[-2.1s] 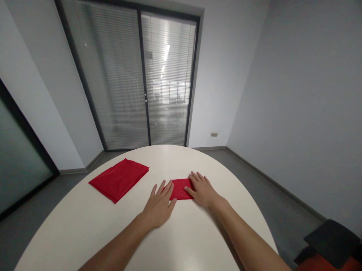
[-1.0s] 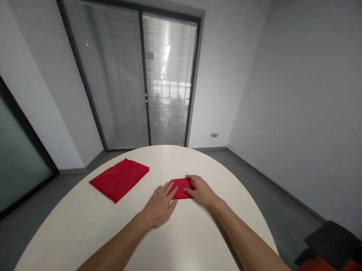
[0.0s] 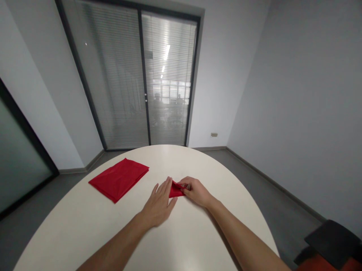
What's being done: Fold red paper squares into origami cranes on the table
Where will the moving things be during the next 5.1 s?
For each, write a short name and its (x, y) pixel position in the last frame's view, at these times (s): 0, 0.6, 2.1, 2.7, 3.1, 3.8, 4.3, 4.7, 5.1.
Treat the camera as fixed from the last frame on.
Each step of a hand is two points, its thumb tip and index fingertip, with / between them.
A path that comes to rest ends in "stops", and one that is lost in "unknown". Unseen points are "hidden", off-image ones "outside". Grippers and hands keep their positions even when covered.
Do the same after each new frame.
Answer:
left hand: (175, 197)/(172, 181) (169, 200)/(172, 184) (167, 194)/(170, 183) (166, 194)/(171, 183) (170, 198)/(171, 182) (168, 194)/(174, 185) (168, 192)/(173, 189) (164, 187)/(171, 183) (162, 183)/(168, 179)
right hand: (184, 191)/(176, 187) (174, 205)/(170, 184) (165, 231)/(169, 195) (171, 205)/(173, 186) (175, 197)/(175, 189) (176, 190)/(174, 191) (176, 188)/(174, 189) (178, 187)/(180, 174) (183, 185)/(179, 173)

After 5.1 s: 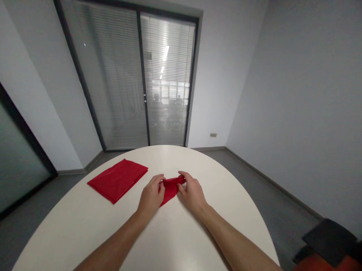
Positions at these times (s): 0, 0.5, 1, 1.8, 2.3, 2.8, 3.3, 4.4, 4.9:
folded red origami paper: (171, 188) (167, 193) (165, 192) (170, 189) (171, 193) (172, 192) (174, 192) stops
left hand: (161, 183)/(167, 179) (159, 183)/(164, 180) (158, 179)/(162, 178) (166, 193)/(170, 184) (168, 196)/(170, 184) (168, 196)/(174, 186) (168, 195)/(172, 185) (172, 200)/(175, 192) (170, 196)/(174, 195)
right hand: (182, 186)/(178, 173) (182, 191)/(171, 184) (178, 194)/(167, 182) (174, 192)/(172, 191) (173, 195)/(174, 183) (172, 196)/(173, 182) (181, 193)/(175, 180) (180, 198)/(178, 195) (183, 201)/(179, 193)

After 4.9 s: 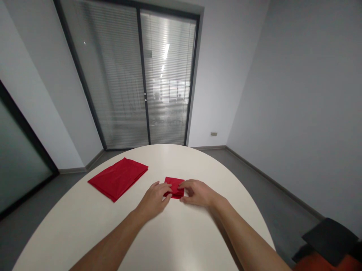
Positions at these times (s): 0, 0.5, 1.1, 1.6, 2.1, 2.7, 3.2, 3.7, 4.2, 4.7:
right hand: (183, 199)/(178, 192) (183, 190)/(182, 193) (179, 186)/(180, 187) (178, 187)/(176, 190) (175, 193)/(174, 188) (171, 201)/(172, 179) (172, 201)/(170, 183) (180, 193)/(175, 183) (179, 191)/(175, 188) (177, 190)/(173, 190)

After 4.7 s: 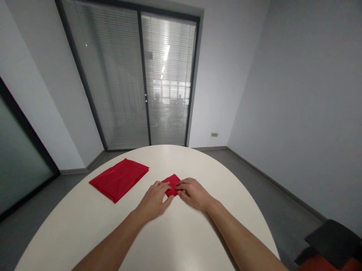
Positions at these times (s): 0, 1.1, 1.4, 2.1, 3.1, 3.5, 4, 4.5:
folded red origami paper: (172, 186) (172, 189) (171, 188) (172, 186) (170, 187) (174, 190) (175, 191) (177, 197)
left hand: (172, 195)/(173, 190) (166, 191)/(170, 184) (166, 190)/(171, 188) (170, 195)/(173, 184) (164, 189)/(164, 180) (170, 196)/(177, 189) (167, 192)/(169, 184) (171, 192)/(174, 183)
right hand: (179, 191)/(174, 191) (180, 188)/(175, 187) (174, 192)/(170, 188) (170, 200)/(175, 183) (174, 197)/(173, 192) (180, 192)/(175, 192) (182, 191)/(177, 190) (179, 191)/(176, 180)

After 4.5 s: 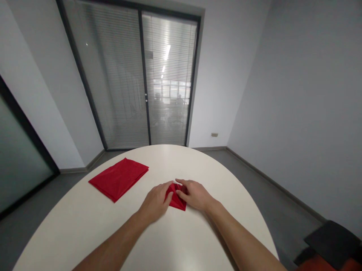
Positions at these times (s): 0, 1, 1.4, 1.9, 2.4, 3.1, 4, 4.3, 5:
left hand: (170, 192)/(174, 183) (166, 196)/(170, 194) (167, 189)/(167, 192) (164, 186)/(162, 187) (165, 187)/(164, 183) (167, 186)/(166, 184) (166, 187)/(166, 184) stops
right hand: (179, 191)/(176, 180) (185, 185)/(184, 187) (181, 185)/(182, 185) (179, 186)/(181, 188) (177, 185)/(176, 183) (179, 186)/(174, 186) (176, 188)/(175, 183) (176, 189)/(176, 190) (175, 188)/(176, 190)

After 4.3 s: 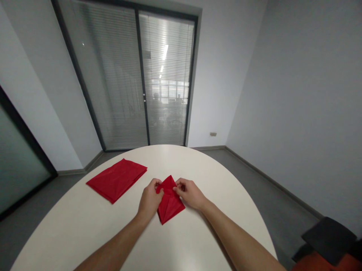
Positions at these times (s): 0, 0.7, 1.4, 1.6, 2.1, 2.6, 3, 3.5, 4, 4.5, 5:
folded red origami paper: (169, 200) (169, 200) (172, 202) (172, 204) (173, 208) (173, 210) (172, 204) (170, 201) (170, 190) (170, 187) (169, 186)
left hand: (162, 189)/(163, 185) (163, 189)/(165, 184) (167, 187)/(167, 182) (167, 188)/(168, 183) (168, 188)/(169, 190) (169, 189)/(170, 190) (165, 186)/(164, 187) (162, 189)/(163, 189) (166, 192)/(172, 186) (170, 196)/(170, 184) (170, 196)/(168, 184)
right hand: (174, 189)/(174, 190) (173, 188)/(174, 190) (175, 182)/(174, 184) (175, 182)/(173, 184) (173, 182)/(173, 183) (173, 181)/(172, 181) (175, 201)/(171, 185) (170, 205)/(166, 195) (175, 197)/(169, 194) (179, 194)/(174, 195) (178, 193)/(175, 195)

